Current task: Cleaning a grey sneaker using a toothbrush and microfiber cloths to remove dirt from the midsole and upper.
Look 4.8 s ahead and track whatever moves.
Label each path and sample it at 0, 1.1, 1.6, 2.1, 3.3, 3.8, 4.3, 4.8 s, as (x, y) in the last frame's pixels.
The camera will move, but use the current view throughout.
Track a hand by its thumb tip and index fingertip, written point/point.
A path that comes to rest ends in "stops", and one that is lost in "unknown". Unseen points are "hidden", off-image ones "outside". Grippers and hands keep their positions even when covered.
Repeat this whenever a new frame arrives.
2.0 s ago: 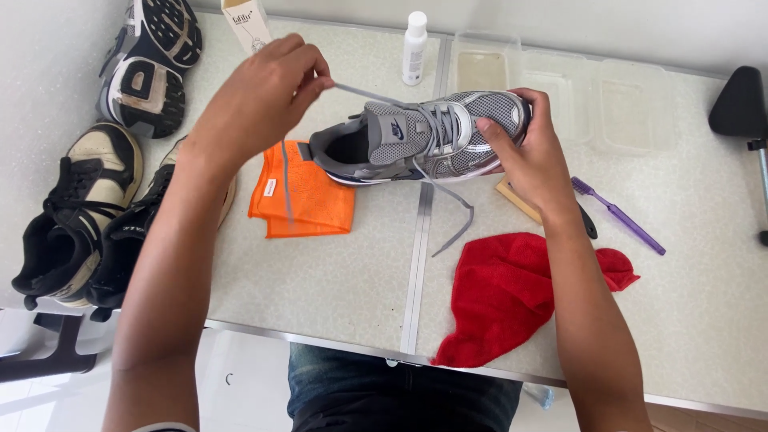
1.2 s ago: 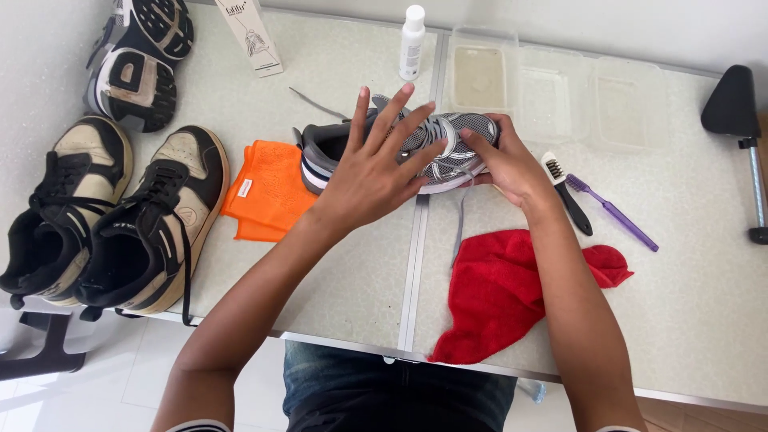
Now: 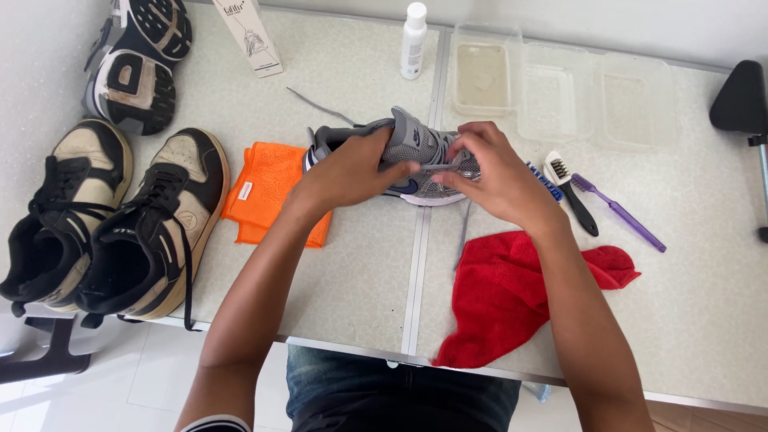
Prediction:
grey Nike sneaker: (402, 158) (419, 158) (419, 168) (416, 170) (414, 170) (414, 171) (398, 161) (395, 150)
purple toothbrush: (618, 210) (617, 197) (623, 159) (518, 80) (513, 87) (525, 79) (535, 112) (522, 119)
left hand: (417, 167)/(397, 148) (420, 159)/(405, 132) (421, 165)/(416, 166) (419, 167)/(413, 169) (417, 167)/(411, 170) (420, 170)/(418, 154) (396, 135)/(384, 108) (385, 125)/(374, 101)
right hand: (436, 178)/(450, 161) (603, 184)/(604, 175) (616, 153)/(611, 147) (502, 78)/(496, 71) (494, 86)/(486, 80) (522, 78)/(517, 61) (537, 113)/(531, 93) (516, 121)/(511, 103)

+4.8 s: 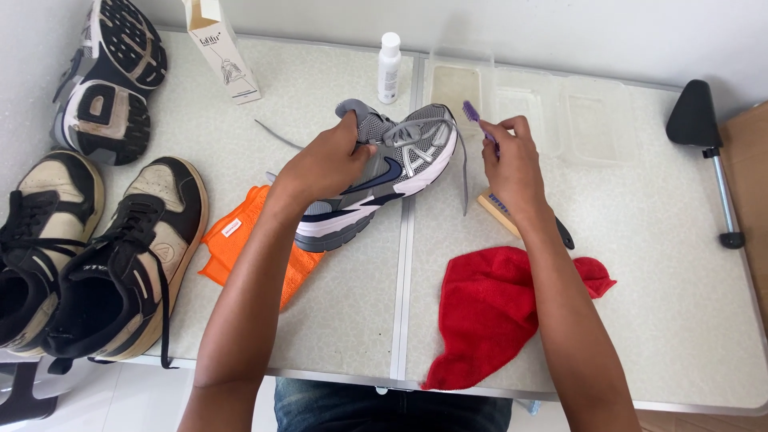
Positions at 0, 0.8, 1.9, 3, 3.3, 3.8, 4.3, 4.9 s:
grey Nike sneaker: (374, 175) (378, 199) (376, 204) stops
purple toothbrush: (494, 142) (497, 143) (501, 148) (452, 217) (509, 291) (513, 310) (514, 314) (523, 306)
left hand: (364, 151)/(352, 128) (362, 174)/(364, 171) (374, 177)/(370, 187) (377, 178)/(367, 189) (383, 180)/(351, 174) stops
right hand: (489, 143)/(484, 125) (494, 144)/(487, 127) (502, 160)/(496, 132) (447, 217)/(437, 209) (500, 302)/(489, 282) (502, 319)/(495, 304) (506, 324)/(497, 306) (513, 319)/(506, 302)

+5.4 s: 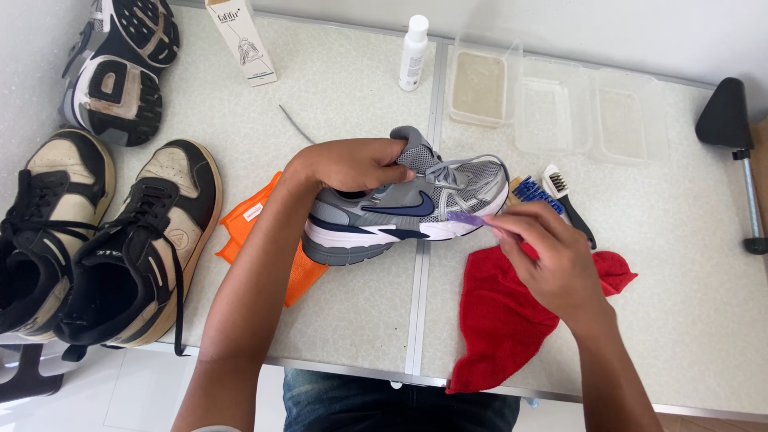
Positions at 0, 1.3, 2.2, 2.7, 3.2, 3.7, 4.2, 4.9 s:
grey Nike sneaker: (402, 202) (404, 209) (403, 216) stops
purple toothbrush: (503, 229) (478, 205) (480, 217) (476, 226) (486, 208) (481, 211) (482, 200) (486, 195)
left hand: (402, 173)/(393, 183) (405, 177)/(402, 188) (412, 187)/(404, 196) stops
right hand: (498, 232)/(487, 221) (466, 207)/(465, 208) (467, 221)/(466, 224) (460, 230)/(462, 236) (469, 212)/(470, 215) (449, 224)/(464, 218) (443, 224)/(461, 217) (449, 216)/(469, 211)

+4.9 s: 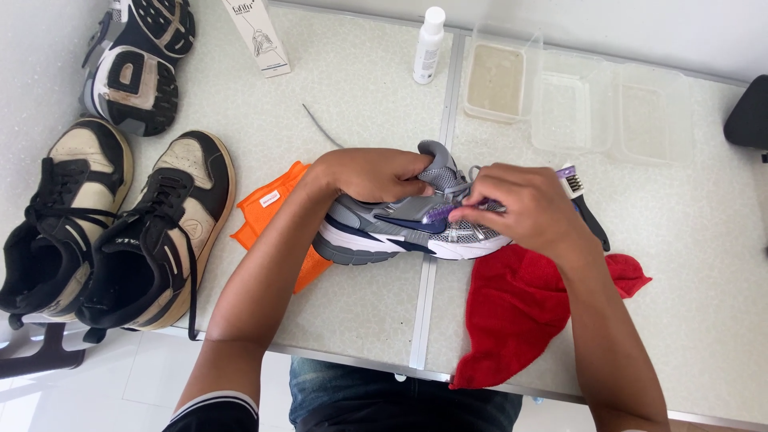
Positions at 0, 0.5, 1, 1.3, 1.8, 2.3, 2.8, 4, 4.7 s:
purple toothbrush: (496, 196) (481, 220) (502, 190) (497, 192) (491, 203) (510, 188) (502, 203) (503, 202) (484, 216)
right hand: (457, 216)/(478, 211) (439, 245)/(459, 237) (463, 208)/(481, 201) (456, 211)/(477, 206) (449, 230)/(467, 222) (468, 207)/(491, 202) (458, 225)/(478, 220) (458, 226)/(477, 220) (440, 243)/(460, 234)

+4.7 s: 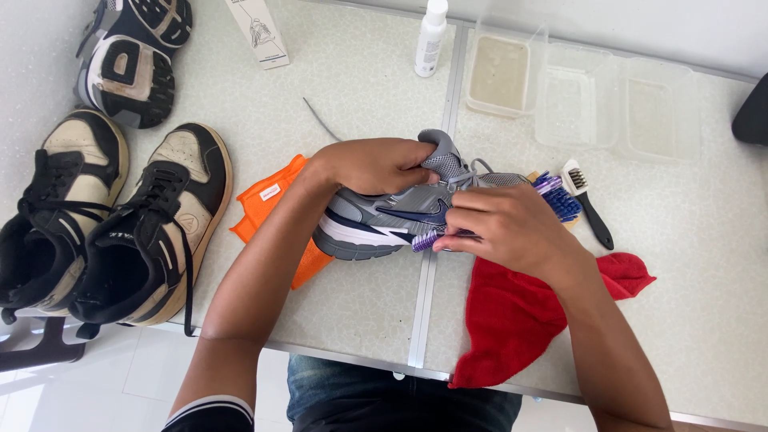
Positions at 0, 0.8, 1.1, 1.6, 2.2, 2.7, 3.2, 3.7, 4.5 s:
purple toothbrush: (486, 214) (503, 198) (503, 197) (479, 198) (494, 192) (455, 211) (486, 196) (469, 206) (479, 199)
right hand: (440, 241)/(462, 232) (455, 220)/(480, 214) (454, 215)/(479, 211) (428, 212)/(451, 208) (446, 204)/(470, 199) (406, 229)/(431, 227) (435, 206)/(461, 204) (417, 223)/(440, 216) (429, 212)/(452, 209)

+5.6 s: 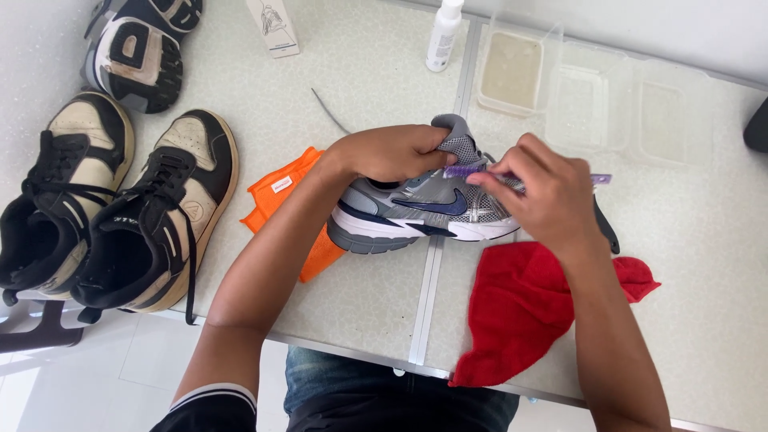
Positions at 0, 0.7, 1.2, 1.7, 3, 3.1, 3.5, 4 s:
purple toothbrush: (526, 175) (495, 194) (520, 180) (495, 193) (462, 215) (478, 201) (544, 169) (653, 137)
left hand: (448, 159)/(440, 173) (449, 153)/(437, 167) (448, 154)/(438, 169) (447, 155)/(439, 168) (445, 155)/(432, 167) (446, 158)/(436, 169) (439, 149)/(433, 163) (452, 158)/(426, 167)
right hand: (473, 178)/(501, 178) (444, 200)/(468, 199) (468, 180)/(496, 181) (441, 202)/(465, 198) (412, 223)/(434, 222) (428, 210)/(451, 205) (516, 160)/(525, 161) (649, 136)/(644, 125)

